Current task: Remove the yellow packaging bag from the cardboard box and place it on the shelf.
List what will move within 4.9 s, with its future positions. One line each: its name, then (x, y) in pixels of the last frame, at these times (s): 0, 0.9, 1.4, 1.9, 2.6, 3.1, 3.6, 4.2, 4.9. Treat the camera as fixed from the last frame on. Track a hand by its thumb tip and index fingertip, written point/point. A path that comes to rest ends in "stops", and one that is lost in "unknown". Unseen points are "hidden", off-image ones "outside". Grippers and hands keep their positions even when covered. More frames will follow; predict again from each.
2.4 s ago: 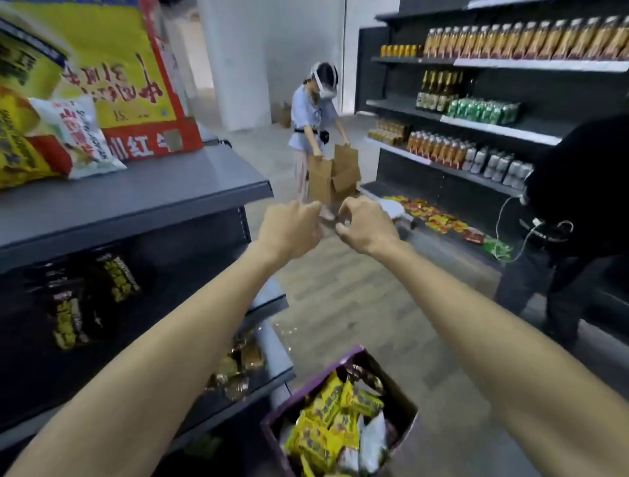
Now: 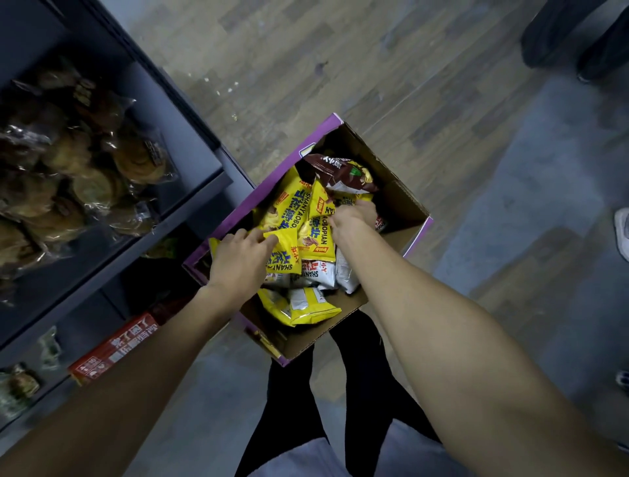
yellow snack bag: (275, 252) (283, 221) (288, 229) (257, 271) outside hidden hidden hidden hidden
yellow snack bag: (352, 201) (342, 219) (346, 224) (335, 238) outside hidden hidden hidden hidden
left hand: (253, 264)/(265, 246) (284, 241)/(265, 209) (293, 251)/(271, 225) (273, 293)/(233, 266) outside unknown
right hand: (344, 209)/(352, 203) (329, 238)/(350, 214) (338, 241)/(349, 216) (336, 255)/(338, 224) outside unknown

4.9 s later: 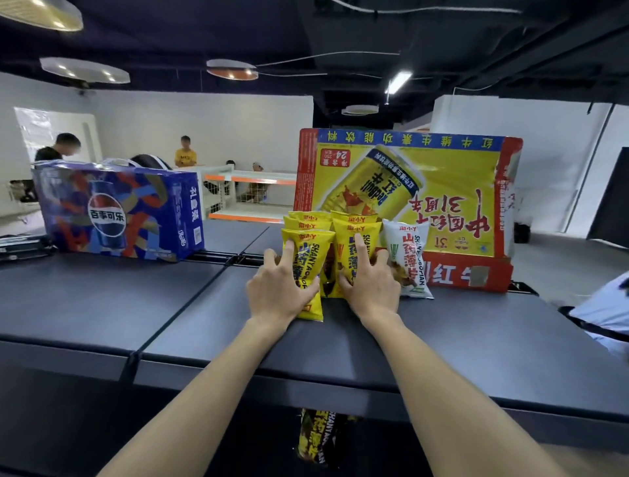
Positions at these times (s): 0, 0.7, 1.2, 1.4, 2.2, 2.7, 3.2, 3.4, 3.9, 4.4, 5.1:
yellow snack bag: (308, 268) (307, 267) (306, 263) (308, 265) (304, 265) (298, 281) stops
left hand: (317, 276)/(286, 242) (321, 278)/(290, 239) (320, 275)/(281, 237) (315, 286)/(293, 251) (302, 311)/(297, 282) (408, 329)/(397, 320) outside outside outside outside outside
right hand: (340, 271)/(361, 233) (338, 273)/(361, 235) (338, 274)/(361, 234) (338, 276)/(361, 235) (342, 297)/(359, 273) (471, 339)/(478, 329) outside outside outside outside outside

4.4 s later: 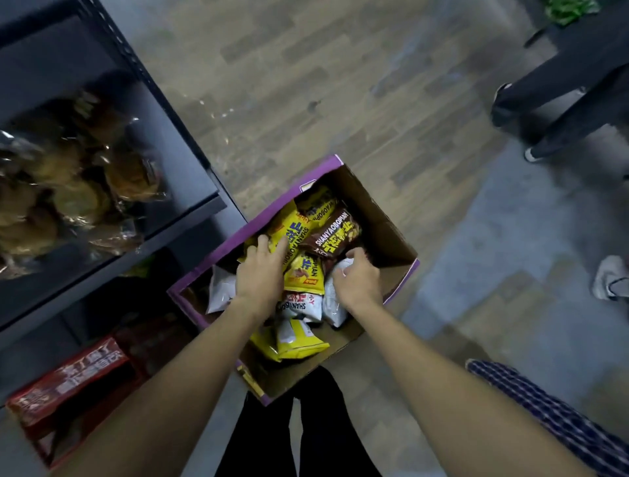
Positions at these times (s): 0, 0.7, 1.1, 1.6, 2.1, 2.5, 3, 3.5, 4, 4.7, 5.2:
yellow snack bag: (290, 232) (289, 234) (277, 264) (279, 263) (278, 259) (281, 260) (284, 273) (253, 291) outside hidden hidden
brown snack bag: (334, 234) (322, 242) (321, 239) (324, 241) (323, 249) (322, 246) (330, 256) (325, 268) outside hidden hidden
left hand: (268, 271)/(281, 236) (283, 258)/(294, 221) (273, 298)/(272, 253) (278, 290)/(272, 247) (283, 283)/(271, 242) (286, 285)/(272, 236) (297, 299)/(277, 248) (275, 322)/(224, 251) unknown
right hand: (337, 268)/(345, 257) (342, 243)/(325, 216) (339, 255)/(334, 225) (316, 243)/(340, 226) (302, 276)/(325, 243) (301, 269)/(326, 236) (317, 281)/(334, 249) (313, 308)/(329, 248) outside unknown

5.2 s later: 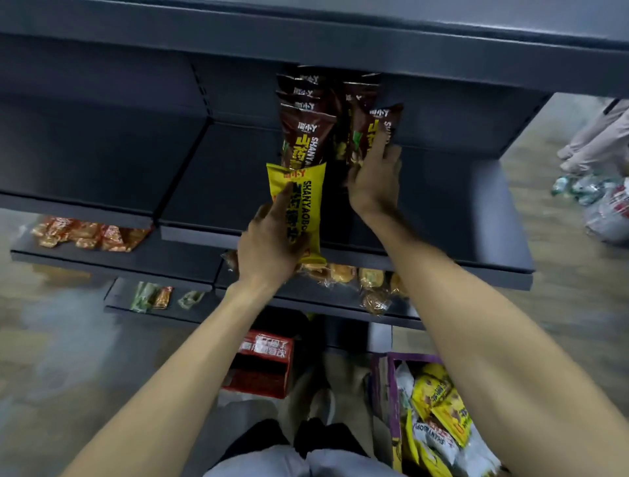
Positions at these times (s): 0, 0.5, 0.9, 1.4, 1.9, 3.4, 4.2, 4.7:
yellow snack bag: (298, 209) (285, 197) (279, 196) (269, 206) (276, 192) outside outside outside
brown snack bag: (374, 136) (360, 131) (357, 129) (351, 134) (349, 144) stops
left hand: (309, 230)/(291, 180) (298, 217)/(276, 168) (289, 218)/(268, 168) (276, 234)/(254, 174) (274, 228)/(258, 164) unknown
right hand: (359, 168)/(379, 128) (339, 157)/(361, 120) (340, 157)/(358, 120) (336, 167)/(359, 131) (325, 193)/(337, 178) outside outside outside

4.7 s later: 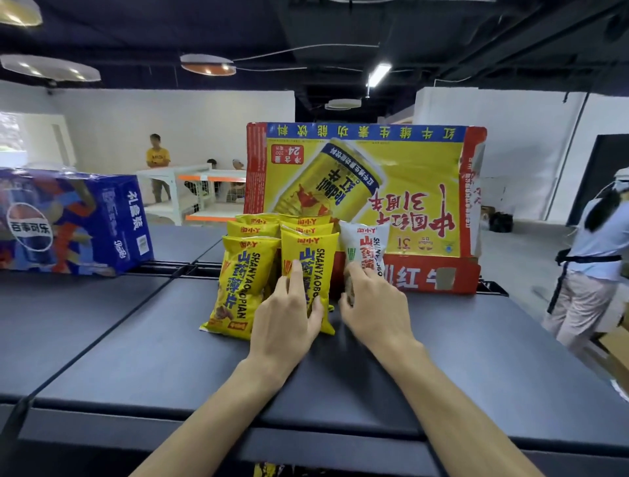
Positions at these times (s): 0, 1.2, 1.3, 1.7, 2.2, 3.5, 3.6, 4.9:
left hand: (317, 299)/(294, 262) (390, 327)/(380, 304) (416, 318)/(403, 300) (612, 417)/(593, 387) outside outside outside outside
right hand: (343, 287)/(347, 274) (408, 313)/(414, 301) (439, 317)/(443, 308) outside outside outside outside outside

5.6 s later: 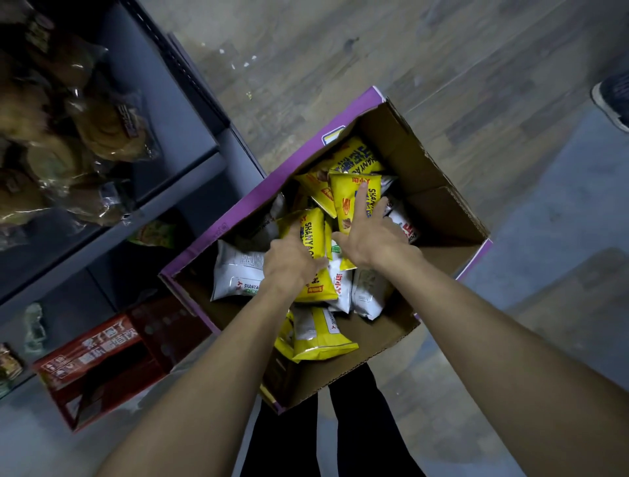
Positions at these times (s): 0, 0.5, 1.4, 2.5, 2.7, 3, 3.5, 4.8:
yellow snack bag: (311, 251) (292, 273) hidden hidden hidden hidden hidden hidden
yellow snack bag: (354, 211) (361, 262) hidden hidden hidden hidden hidden hidden
left hand: (328, 258)/(300, 224) (305, 297)/(271, 236) unknown
right hand: (335, 230)/(367, 181) (345, 278)/(385, 216) unknown

